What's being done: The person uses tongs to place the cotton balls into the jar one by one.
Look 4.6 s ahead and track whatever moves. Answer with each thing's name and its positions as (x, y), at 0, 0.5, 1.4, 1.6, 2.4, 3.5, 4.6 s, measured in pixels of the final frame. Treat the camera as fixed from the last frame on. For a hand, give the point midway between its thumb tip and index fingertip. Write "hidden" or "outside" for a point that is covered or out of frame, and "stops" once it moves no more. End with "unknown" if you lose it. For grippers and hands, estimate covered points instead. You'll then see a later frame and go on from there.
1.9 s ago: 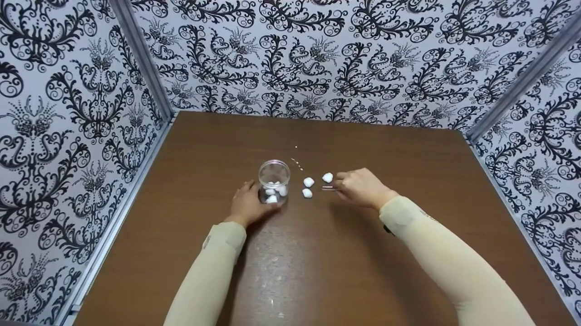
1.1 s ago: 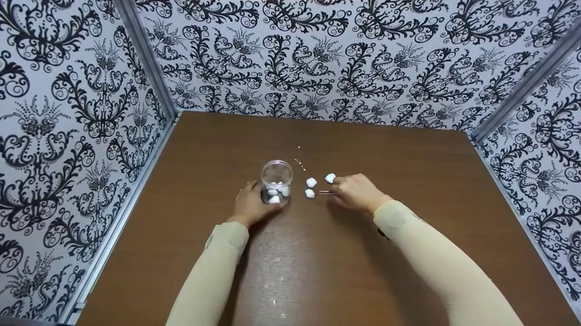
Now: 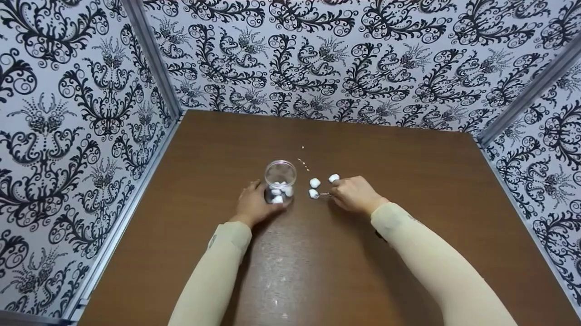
small metal tongs: (325, 195) (334, 192) (340, 180) (334, 172) (299, 170) (312, 167) (333, 180)
white cotton ball: (314, 193) (323, 193) (326, 180) (322, 172) (285, 172) hidden hidden
right hand: (338, 199) (344, 196) (350, 184) (346, 176) (311, 173) (323, 172) (344, 183)

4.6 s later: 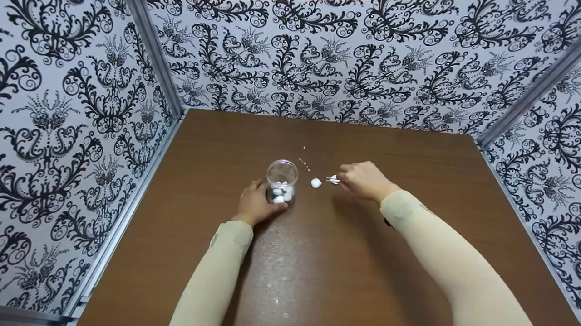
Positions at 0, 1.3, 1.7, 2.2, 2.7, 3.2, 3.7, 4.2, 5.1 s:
small metal tongs: (334, 180) (327, 184) (326, 184) (327, 183) (337, 182) (338, 181) (326, 167) (303, 168) (302, 173)
white cotton ball: (316, 183) (316, 183) (316, 183) (317, 182) (325, 181) (325, 180) (313, 165) (290, 167) (288, 173)
right hand: (345, 184) (336, 190) (336, 190) (337, 187) (349, 186) (350, 185) (339, 172) (316, 171) (315, 175)

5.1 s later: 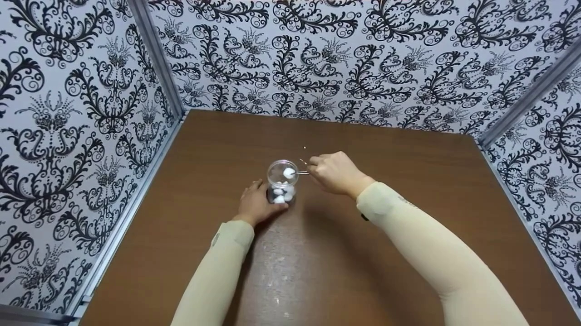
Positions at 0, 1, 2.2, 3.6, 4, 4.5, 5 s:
small metal tongs: (302, 173) (335, 169) (350, 178) (346, 181) (347, 181) (348, 174) (325, 167)
white cotton ball: (335, 179) (335, 179) (335, 179) (336, 179) (336, 180) (335, 172) (312, 166)
right hand: (316, 175) (348, 174) (360, 183) (353, 187) (355, 186) (356, 179) (335, 172)

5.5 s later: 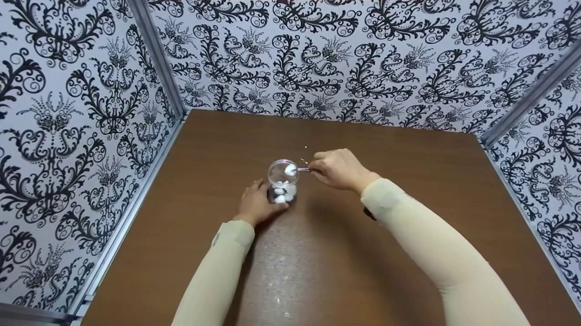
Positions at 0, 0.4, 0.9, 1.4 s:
small metal tongs: (303, 169) (301, 172) (314, 171) (337, 190)
right hand: (313, 173) (312, 176) (322, 176) (345, 195)

